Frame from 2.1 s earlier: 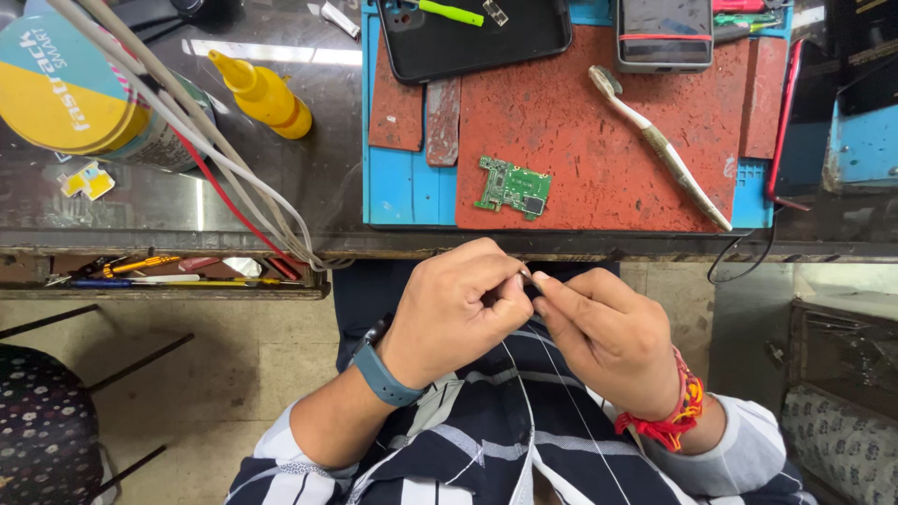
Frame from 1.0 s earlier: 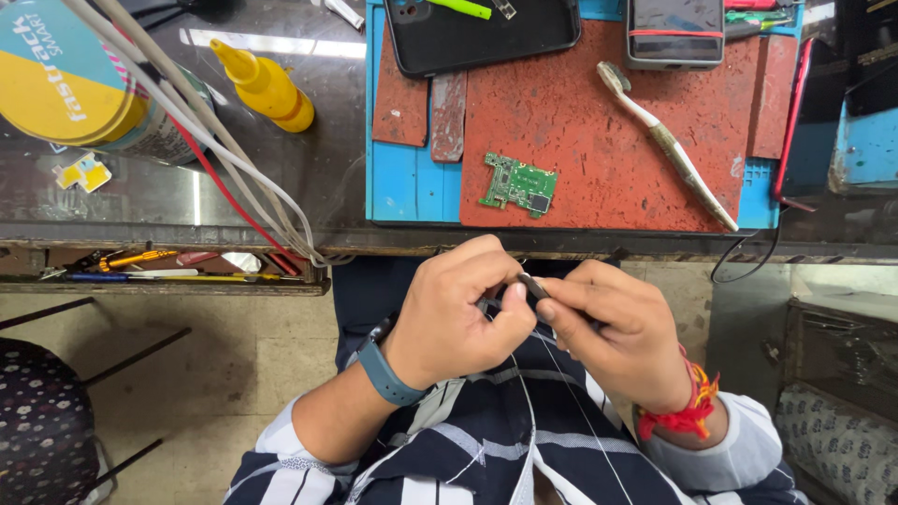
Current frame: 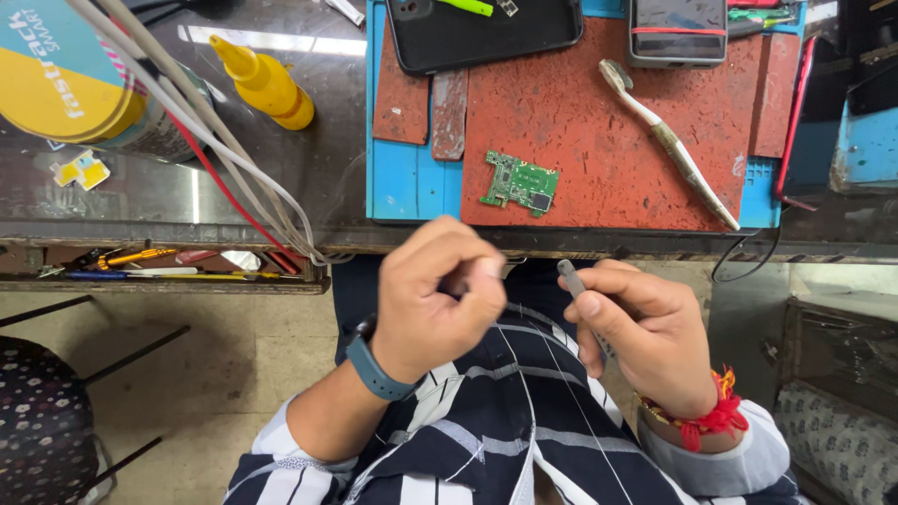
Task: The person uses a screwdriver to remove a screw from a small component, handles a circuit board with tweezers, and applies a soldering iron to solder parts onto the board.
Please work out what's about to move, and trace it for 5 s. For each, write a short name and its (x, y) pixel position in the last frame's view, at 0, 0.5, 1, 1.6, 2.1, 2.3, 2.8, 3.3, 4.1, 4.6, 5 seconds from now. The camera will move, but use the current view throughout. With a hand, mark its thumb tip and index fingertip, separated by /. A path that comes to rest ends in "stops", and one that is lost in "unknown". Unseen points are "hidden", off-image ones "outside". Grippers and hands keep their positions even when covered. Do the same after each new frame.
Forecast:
metal tweezers: (588, 310) (536, 301) (496, 277) (544, 280) (555, 256) (563, 252) (572, 242) stops
black and green precision screwdriver: (758, 21) (758, 21) (758, 21) (809, 41) (828, 49) (849, 38) (706, 241) (676, 258) (670, 256) (665, 261) (659, 266)
phone with red rubber band: (676, 24) (676, 24) (676, 24) (676, 24) (732, 17) (737, 30) stops
left hand: (491, 266)/(493, 265) (508, 257)/(529, 253) (498, 270)/(527, 254) (559, 260)/(580, 268) (562, 247)/(586, 251) (572, 245)/(593, 248) (576, 242)/(590, 247) (574, 246)/(594, 247) stops
right hand: (588, 299)/(568, 289) (563, 304)/(554, 288) (710, 197)/(713, 186) (761, 66)/(757, 43) (841, 83)/(850, 62) (841, 92)/(848, 72) (651, 233)/(681, 224) (621, 249)/(656, 257) (619, 252)/(652, 258) (613, 247)/(646, 259) (609, 247)/(641, 261)

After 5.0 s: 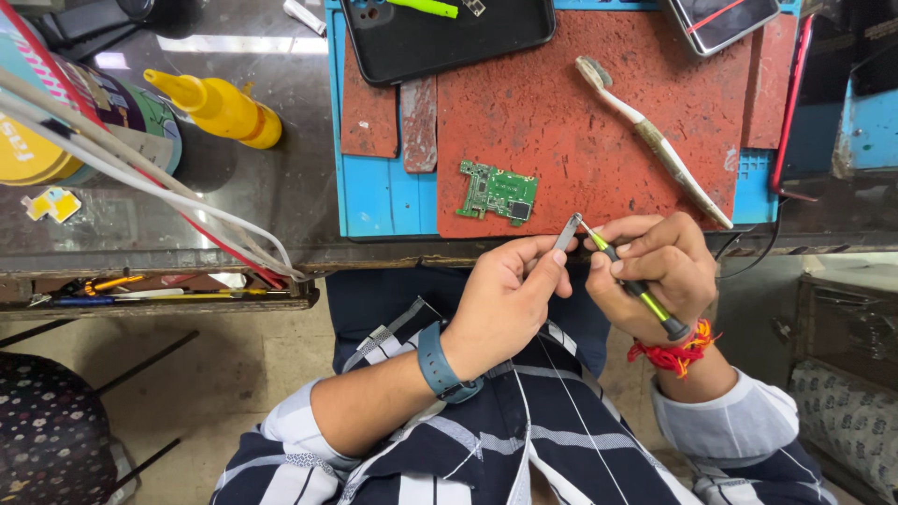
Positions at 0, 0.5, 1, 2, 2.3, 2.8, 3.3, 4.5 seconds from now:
metal tweezers: (556, 248) (552, 250) (553, 249) (572, 285) (547, 293) (541, 299) (556, 321) (718, 265)
black and green precision screwdriver: (634, 281) (648, 273) (634, 274) (640, 294) (775, 269) (765, 166) (770, 121) (718, 131)
left hand: (559, 256)/(578, 247) (556, 258)/(574, 248) (556, 259)/(575, 249) (566, 303)/(592, 273) (546, 299)/(574, 283) (546, 316)/(567, 273) (558, 333)/(553, 328) (545, 233)/(476, 146)
right hand: (592, 251)/(625, 267) (607, 253)/(640, 261) (594, 248)/(627, 262) (608, 251)/(616, 249) (770, 209)/(742, 219) (761, 150)/(746, 139) (724, 126)/(763, 129) (747, 269)/(752, 278)

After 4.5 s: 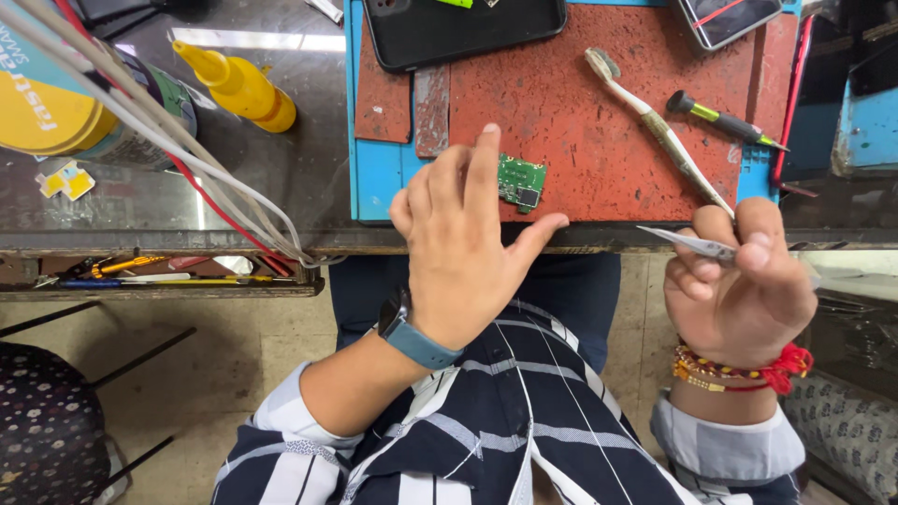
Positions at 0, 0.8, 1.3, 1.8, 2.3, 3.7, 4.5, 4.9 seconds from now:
metal tweezers: (723, 252) (645, 234) (617, 224) (594, 232) (572, 245) (428, 195) (329, 134) (322, 141)
left hand: (554, 220)/(488, 131) (530, 231)/(510, 134) (531, 233)/(518, 140) (530, 249)/(526, 224) (571, 295)/(571, 261) (414, 239)/(410, 208) (344, 195)/(327, 158) (350, 207)/(316, 167)
right hand: (751, 256)/(757, 265) (612, 214)/(645, 230) (596, 207)/(614, 218) (580, 245)/(588, 231) (588, 272)/(579, 245) (617, 264)/(610, 245) (816, 86)/(808, 77) (766, 81)/(774, 74)

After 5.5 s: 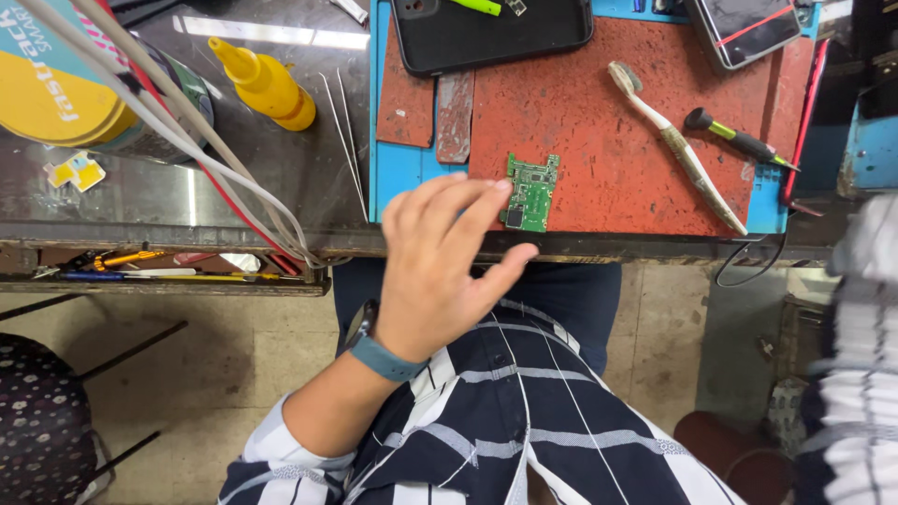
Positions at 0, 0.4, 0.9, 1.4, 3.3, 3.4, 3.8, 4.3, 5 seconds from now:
green soldering iron: hidden (817, 206) (676, 218) (674, 221) (670, 229) stops
left hand: (523, 249)/(500, 186) (547, 234)/(524, 138) (548, 233)/(524, 142) (534, 224)/(516, 140) unknown
right hand: (767, 115)/(790, 107) (729, 207)/(759, 195) (632, 224)/(660, 210) (633, 220)/(662, 209) (625, 222)/(656, 219) (625, 223)/(655, 220) (625, 222)/(656, 220) (626, 222)/(658, 219) (620, 225)/(650, 220)

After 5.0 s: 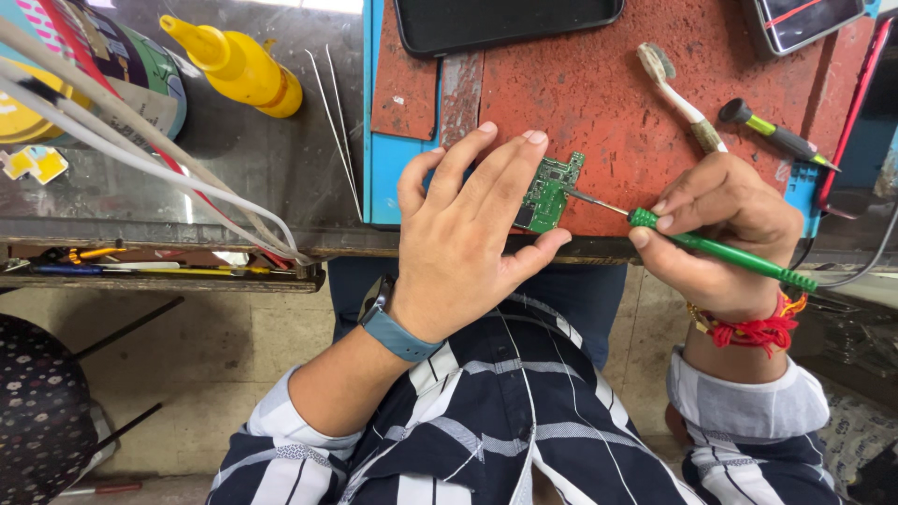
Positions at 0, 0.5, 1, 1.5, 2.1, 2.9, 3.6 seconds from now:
green soldering iron: (690, 238) (690, 237) (697, 238) (725, 217) (677, 220) stops
right hand: (639, 228)/(673, 225) (639, 225)/(676, 225) (649, 227)/(686, 228) (675, 220)/(705, 215) (639, 224)/(657, 211) stops

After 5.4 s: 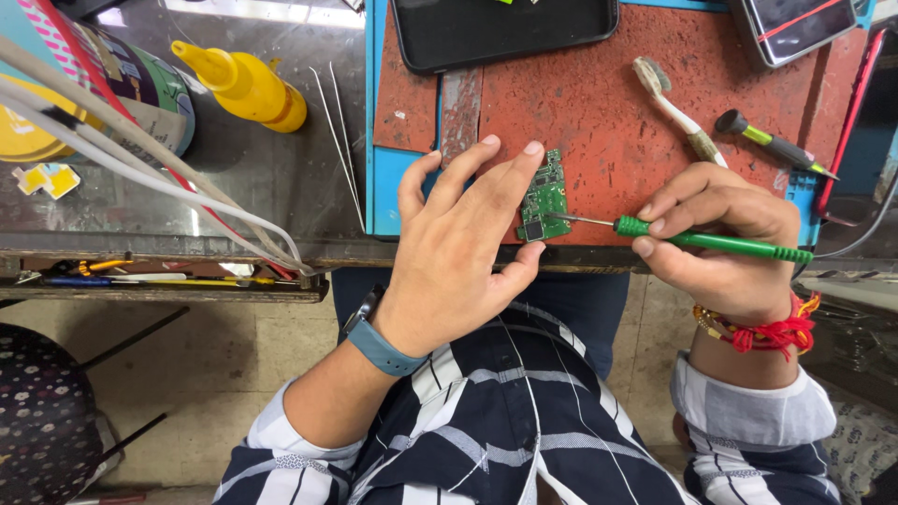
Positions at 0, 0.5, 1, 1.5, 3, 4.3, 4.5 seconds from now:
green soldering iron: (682, 236) (682, 237) (689, 240) (688, 241) (688, 241) (714, 231) (723, 224)
right hand: (643, 242)/(659, 230) (641, 242)/(658, 230) (646, 244)/(662, 233) (645, 244)/(661, 235) (646, 244)/(664, 234) (679, 230)/(703, 223) (690, 221)/(717, 212)

